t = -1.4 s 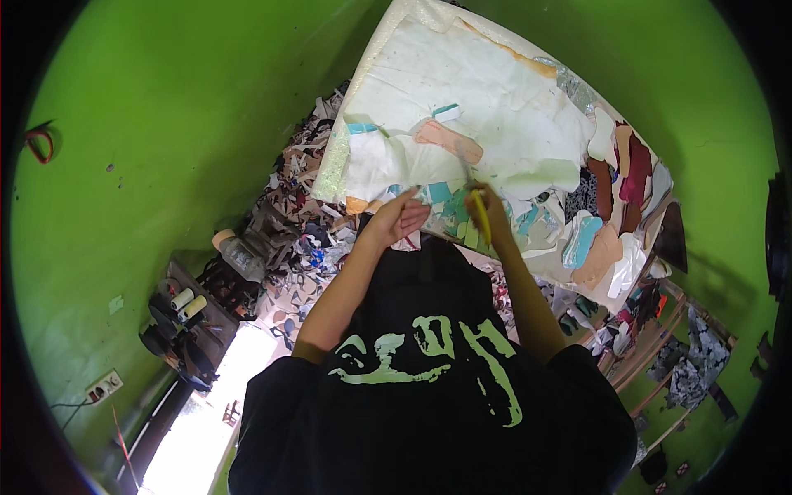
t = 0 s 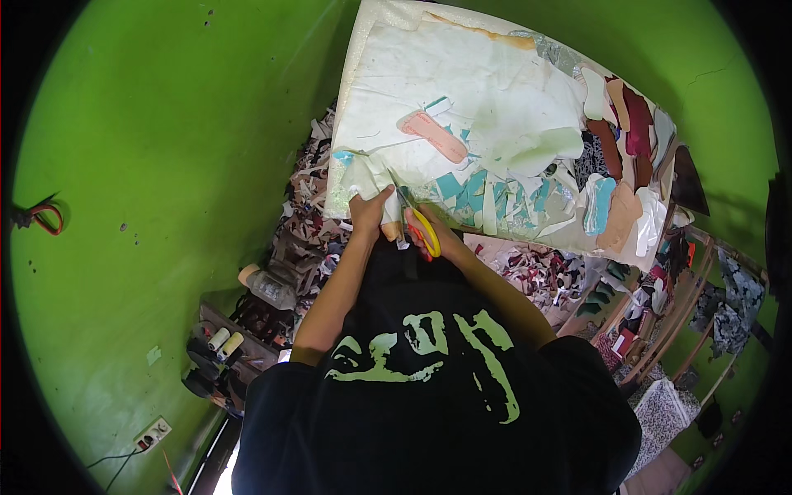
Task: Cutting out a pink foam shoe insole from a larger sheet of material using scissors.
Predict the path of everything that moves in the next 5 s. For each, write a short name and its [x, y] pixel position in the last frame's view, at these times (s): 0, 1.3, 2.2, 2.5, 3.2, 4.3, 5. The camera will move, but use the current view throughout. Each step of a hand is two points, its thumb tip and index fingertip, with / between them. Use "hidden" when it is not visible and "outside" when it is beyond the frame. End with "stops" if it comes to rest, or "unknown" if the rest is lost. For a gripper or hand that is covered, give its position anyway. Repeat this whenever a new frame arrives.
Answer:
scissors with yellow and red handles: [415, 217] [402, 220] [389, 206] [385, 208] [385, 208] [523, 190] [523, 190]
pink foam insole: [433, 135] [433, 135] [433, 135] [433, 135] [433, 135] [433, 135] [478, 146]
white sheet piece: [374, 183] [378, 199] [377, 193] [376, 192] [377, 193] [401, 169] [412, 171]
left hand: [392, 188]/[384, 183] [384, 185]/[382, 182] [381, 181]/[380, 181] [378, 181]/[376, 183] [371, 179]/[371, 181] [385, 177]/[372, 156] [385, 173]/[382, 164]
right hand: [405, 211]/[411, 223] [399, 214]/[412, 222] [390, 204]/[407, 214] [387, 204]/[404, 213] [385, 197]/[403, 210] [458, 166]/[473, 151] [471, 176]/[476, 176]

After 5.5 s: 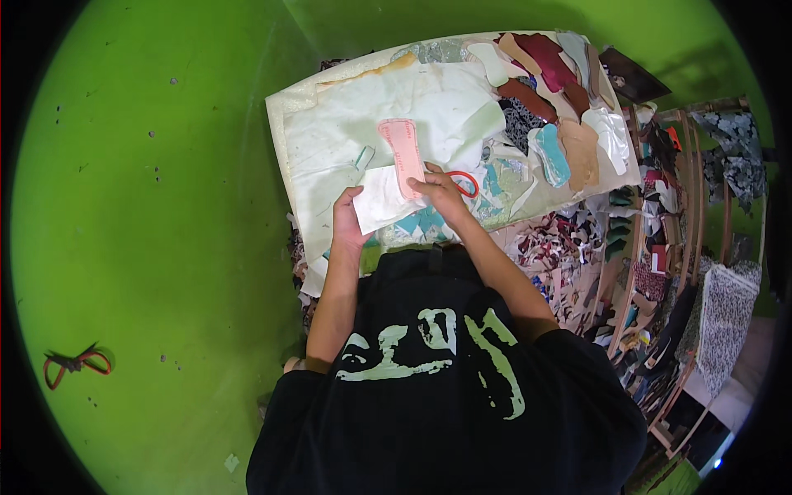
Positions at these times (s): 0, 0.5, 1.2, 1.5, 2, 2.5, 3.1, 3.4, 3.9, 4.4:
scissors with yellow and red handles: [460, 186] [460, 186] [460, 186] [460, 186] [460, 186] [436, 185] [436, 190] [418, 184] [411, 179] [407, 169]
pink foam insole: [403, 156] [414, 160] [392, 171] [377, 172] [394, 153] [368, 133] [339, 117] [312, 114] [304, 106] [304, 105]
white sheet piece: [381, 200] [407, 174] [396, 169] [380, 163] [395, 143] [387, 161] [370, 140] [347, 127] [352, 105] [348, 100]
left hand: [354, 184]/[381, 176] [386, 172]/[398, 158] [367, 166]/[383, 158] [346, 159]/[353, 148] [371, 172]/[366, 148] [373, 170]/[369, 156] [358, 154]/[336, 135] [339, 142]/[317, 129] [348, 122]/[325, 117] [350, 117]/[332, 115]
right hand: [411, 181]/[410, 178] [435, 172]/[433, 179] [416, 187]/[438, 192] [405, 183]/[419, 169] [429, 131]/[433, 124] [447, 188]/[444, 174] [448, 200]/[445, 180] [431, 203]/[415, 181] [404, 228]/[407, 175] [389, 190]/[413, 175]

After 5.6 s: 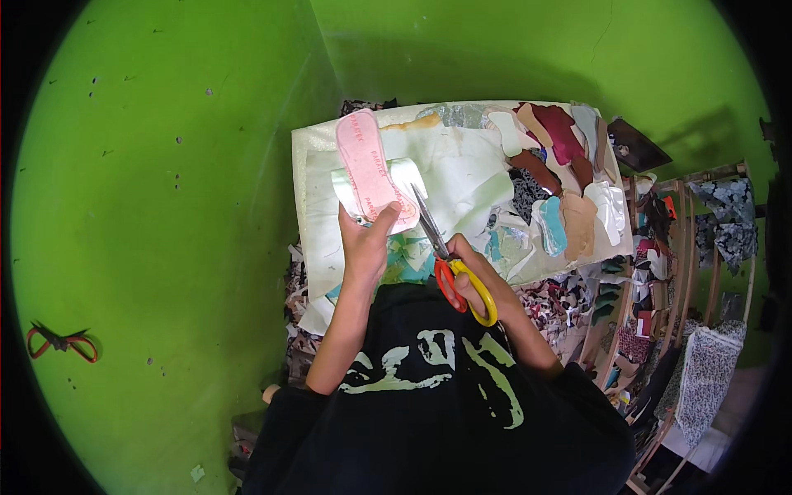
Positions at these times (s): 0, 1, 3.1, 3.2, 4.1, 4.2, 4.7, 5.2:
scissors with yellow and red handles: [445, 257] [444, 267] [462, 293] [461, 291] [444, 280] stops
pink foam insole: [370, 170] [391, 184] [383, 236] [387, 238] [397, 238] [398, 239] [394, 234] [403, 238]
white sheet piece: [397, 182] [417, 196] [397, 219] [400, 221] [405, 211] [405, 211] [398, 204] [408, 208]
left hand: [396, 206]/[370, 175] [406, 226]/[395, 191] [379, 218]/[373, 199] [384, 219]/[378, 200] [389, 221]/[375, 201] [390, 221]/[375, 201] [387, 217]/[373, 201] [393, 217]/[381, 202]
right hand: [453, 276]/[450, 266] [435, 297]/[450, 270] [469, 326]/[460, 301] [473, 321]/[454, 297] [440, 305]/[428, 275] [444, 300]/[428, 278] [431, 298]/[418, 256] [440, 301]/[437, 267]

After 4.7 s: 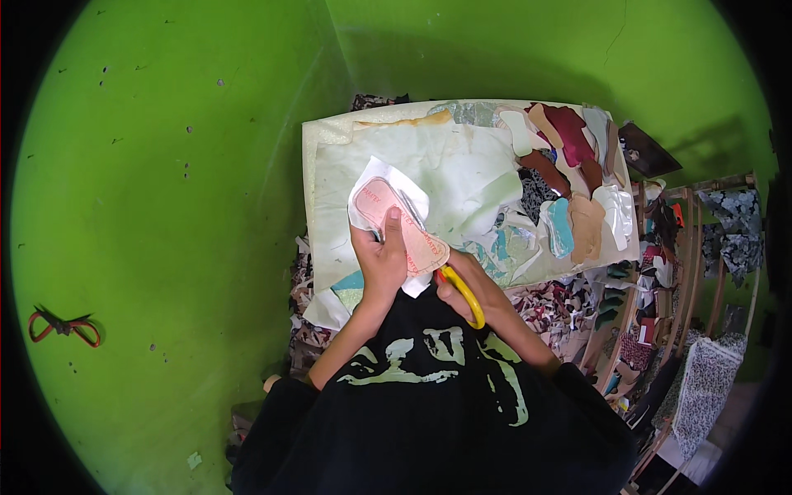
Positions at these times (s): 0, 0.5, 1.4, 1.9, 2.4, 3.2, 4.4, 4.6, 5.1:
scissors with yellow and red handles: [448, 272] [450, 273] [454, 262] [461, 257] [474, 255] [490, 249] [482, 255] [485, 256] [487, 260]
pink foam insole: [401, 228] [410, 232] [407, 232] [415, 233] [423, 239] [430, 255] [430, 254] [427, 256] [426, 260]
white sheet piece: [406, 198] [416, 203] [421, 280] [413, 293] [406, 301] [411, 235] stops
left hand: [394, 211]/[381, 194] [401, 211]/[389, 196] [416, 222]/[413, 211] [422, 233]/[422, 219] [433, 243]/[433, 229] [442, 250]/[438, 217] [441, 254]/[441, 220] stops
right hand: [435, 294]/[424, 251] [444, 297]/[443, 262] [426, 308]/[462, 251] [435, 309]/[474, 246] [446, 308]/[488, 242] [466, 302]/[500, 243] [460, 311]/[495, 247] [464, 317]/[495, 242] [466, 322]/[498, 250]

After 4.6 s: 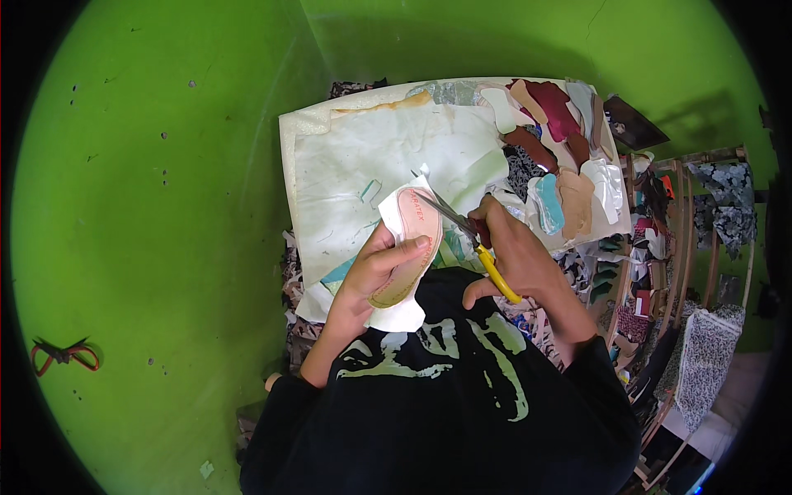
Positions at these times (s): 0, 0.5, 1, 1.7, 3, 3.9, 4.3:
scissors with yellow and red handles: [475, 240] [477, 244] [488, 251] [497, 258] [488, 267] [502, 262] [451, 216]
pink foam insole: [415, 244] [414, 248] [405, 271] [392, 283] [384, 297] [382, 306] [398, 288]
white sheet piece: [392, 223] [391, 224] [390, 235] [350, 324] [336, 328] [328, 331] [350, 318]
left hand: [426, 243]/[426, 204] [425, 243]/[424, 206] [424, 258]/[424, 215] [412, 270]/[424, 228] [407, 280]/[424, 252] [406, 296]/[430, 264] [424, 283]/[436, 248]
right hand: [457, 304]/[485, 224] [460, 309]/[488, 232] [479, 323]/[492, 233] [496, 331]/[500, 236] [493, 338]/[507, 243] [508, 325]/[514, 240] [447, 255]/[440, 219]

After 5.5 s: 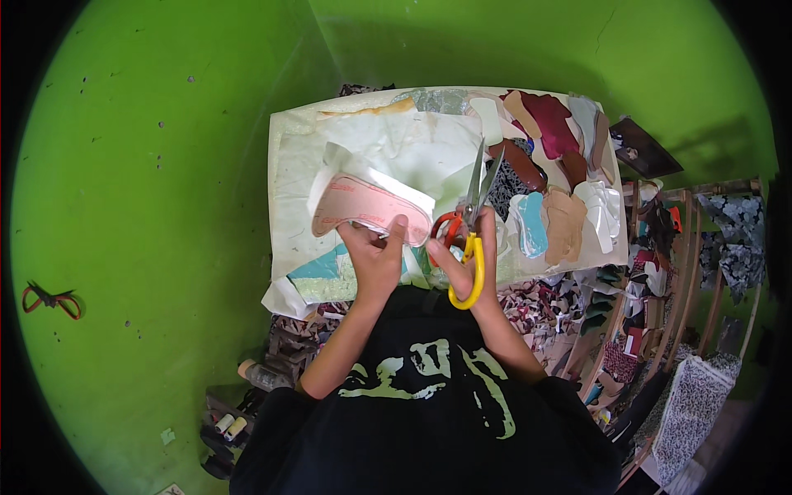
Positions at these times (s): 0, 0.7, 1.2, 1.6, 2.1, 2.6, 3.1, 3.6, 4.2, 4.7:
scissors with yellow and red handles: [470, 220] [507, 219] [499, 217] [492, 223] [483, 229] [484, 228] [490, 224] [513, 234] [489, 267] [491, 274]
pink foam insole: [369, 208] [435, 189] [431, 193] [439, 199] [433, 212] [432, 212] [429, 206] [405, 204] stops
white sheet piece: [377, 177] [455, 169] [450, 174] [460, 182] [454, 191] [455, 192] [458, 202] [424, 177] [427, 182] [430, 181]
left hand: [403, 220]/[353, 197] [439, 214]/[402, 166] [411, 181]/[423, 170] [418, 180]/[433, 171] [419, 180]/[433, 171] [417, 185]/[432, 171] [448, 210]/[448, 203] [444, 214]/[430, 186] [444, 214]/[417, 176] [442, 217]/[434, 200]
right hand: [433, 243]/[460, 216] [471, 238]/[492, 216] [465, 240]/[484, 219] [460, 246]/[477, 221] [454, 259]/[472, 229] [456, 262]/[465, 221] [459, 253]/[474, 222] [481, 264]/[495, 231] [473, 331]/[493, 269] [462, 320]/[498, 273]

